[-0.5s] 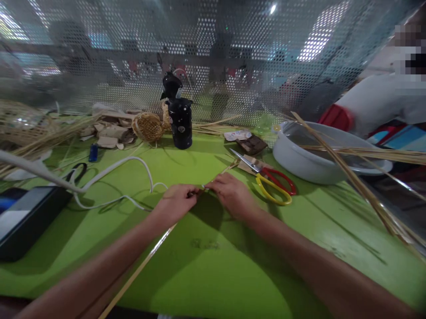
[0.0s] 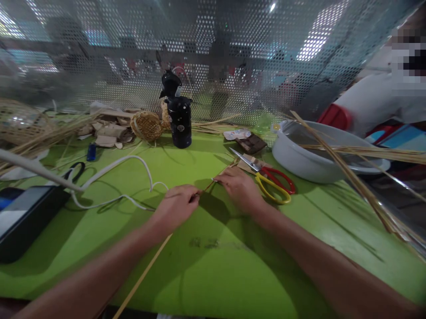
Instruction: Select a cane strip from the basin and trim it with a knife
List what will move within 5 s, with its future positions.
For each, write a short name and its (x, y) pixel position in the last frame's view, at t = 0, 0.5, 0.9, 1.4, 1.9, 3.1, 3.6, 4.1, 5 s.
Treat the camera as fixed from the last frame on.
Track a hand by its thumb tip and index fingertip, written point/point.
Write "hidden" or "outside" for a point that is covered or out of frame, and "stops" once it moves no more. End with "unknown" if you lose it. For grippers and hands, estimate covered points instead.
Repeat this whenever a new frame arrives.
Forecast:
thin cane strip: (169, 237) (165, 242) (165, 243) (165, 244) (167, 242) (166, 244) (167, 246) (174, 242) (166, 251)
small knife: (216, 181) (209, 187) (212, 186) (222, 177) (215, 183) (219, 179) (217, 183) (213, 189) (224, 180)
left hand: (195, 196)/(201, 197) (194, 198)/(202, 199) (194, 199)/(203, 198) (195, 201)/(206, 197) (195, 200)/(204, 200) (197, 202)/(208, 199) (198, 201)/(208, 199) (197, 205)/(206, 204) (191, 212)/(201, 213)
right hand: (221, 181)/(212, 182) (222, 184)/(211, 185) (222, 182)/(211, 184) (225, 178)/(217, 180) (224, 182)/(216, 184) (225, 180)/(216, 183) (223, 183)/(216, 184) (222, 187)/(214, 189) (230, 182)/(222, 184)

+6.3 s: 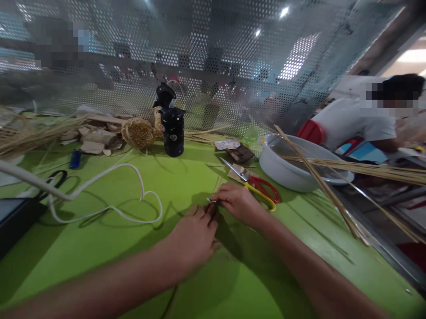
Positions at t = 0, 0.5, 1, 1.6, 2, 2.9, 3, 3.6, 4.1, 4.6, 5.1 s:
thin cane strip: (210, 206) (210, 209) (211, 208) (210, 207) (213, 200) (171, 245) (170, 246) (162, 257) (161, 259) (162, 258) (164, 256)
small knife: (211, 200) (214, 197) (215, 193) (219, 180) (219, 182) (210, 188) (216, 182) (207, 195) (212, 190) (211, 190) (207, 197)
left hand: (223, 243)/(220, 217) (232, 262)/(225, 220) (232, 260)/(223, 221) (232, 260)/(225, 219) (215, 229)/(217, 210) (195, 205)/(198, 209) (195, 205)/(198, 209) (194, 207)/(200, 209) stops
right hand: (219, 199)/(210, 203) (223, 194)/(212, 196) (225, 189)/(212, 192) (227, 183)/(218, 185) (227, 181)/(217, 183) (218, 187)/(208, 189) (221, 183)/(212, 184) (215, 192)/(207, 195) (220, 190)/(211, 194) (219, 191)/(210, 194) (216, 193)/(206, 196)

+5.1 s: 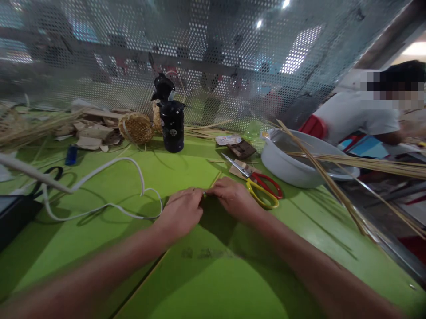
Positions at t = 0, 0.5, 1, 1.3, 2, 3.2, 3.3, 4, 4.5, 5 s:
thin cane strip: (164, 253) (166, 251) (166, 251) (162, 254) (177, 248) (189, 231) (190, 229) (178, 231) (168, 242) (163, 250)
small knife: (208, 193) (212, 185) (214, 182) (213, 186) (212, 186) (210, 190) (210, 190) (206, 188) (208, 187) (214, 181)
left hand: (194, 205)/(200, 205) (196, 203)/(200, 205) (195, 203)/(200, 205) (195, 205)/(201, 206) (195, 207)/(201, 208) (204, 203)/(205, 191) (205, 201)/(205, 190) (195, 200)/(197, 204) stops
right hand: (218, 189)/(207, 193) (220, 184)/(210, 186) (221, 183)/(211, 186) (222, 186)/(212, 189) (220, 185)/(211, 188) (215, 191)/(208, 191) (213, 190)/(209, 193) (215, 188)/(206, 188) (219, 186)/(208, 189) (222, 184)/(211, 185)

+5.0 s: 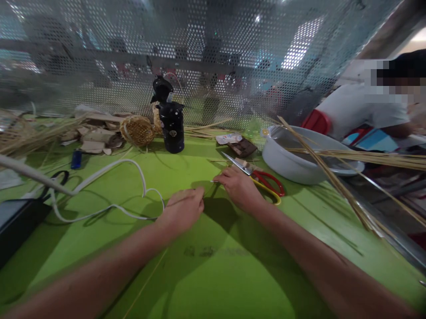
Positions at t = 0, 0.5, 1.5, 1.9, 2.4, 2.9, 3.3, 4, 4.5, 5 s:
thin cane strip: (166, 249) (166, 250) (171, 241) (171, 241) (172, 237) (173, 235) (173, 231) (160, 240) (156, 249) (161, 240)
small knife: (215, 181) (207, 190) (208, 186) (205, 189) (205, 189) (210, 182) (217, 179) (210, 187) stops
right hand: (223, 183)/(213, 184) (217, 191)/(208, 194) (215, 189)/(209, 190) (210, 191)/(208, 193) (211, 189)/(203, 191) (215, 186)/(208, 187) (217, 184)/(211, 187) (216, 188)/(210, 190) (216, 188)/(210, 193) (217, 187)/(211, 189)

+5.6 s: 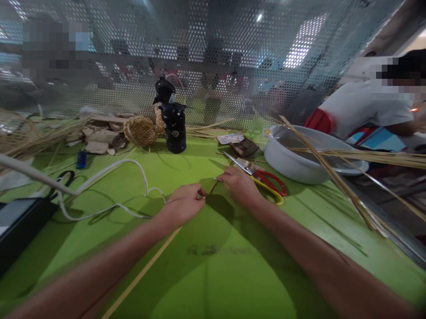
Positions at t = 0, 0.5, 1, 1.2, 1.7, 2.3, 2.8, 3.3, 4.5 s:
thin cane strip: (176, 233) (177, 238) (184, 245) (188, 246) (189, 246) (193, 248) (197, 248) hidden (190, 241)
small knife: (219, 179) (217, 180) (215, 180) (213, 184) (212, 182) (214, 177) (210, 177) (213, 174) (214, 177)
left hand: (202, 200)/(204, 199) (201, 202)/(207, 204) (204, 203)/(207, 205) (203, 205)/(207, 208) stops

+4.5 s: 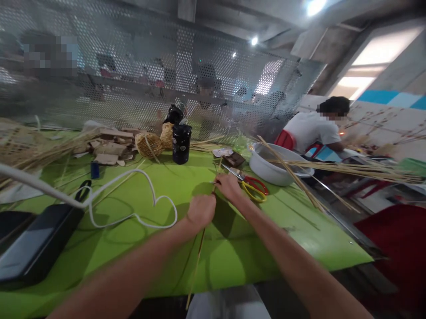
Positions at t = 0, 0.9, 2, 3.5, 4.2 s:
thin cane strip: (203, 233) (201, 238) (194, 238) (200, 215) (199, 217)
small knife: (216, 183) (214, 178) (212, 193) (214, 184) (211, 185)
right hand: (217, 184)/(214, 184) (218, 180)/(216, 183) (217, 189)/(217, 193) (216, 186)/(215, 188) (215, 188)/(213, 190)

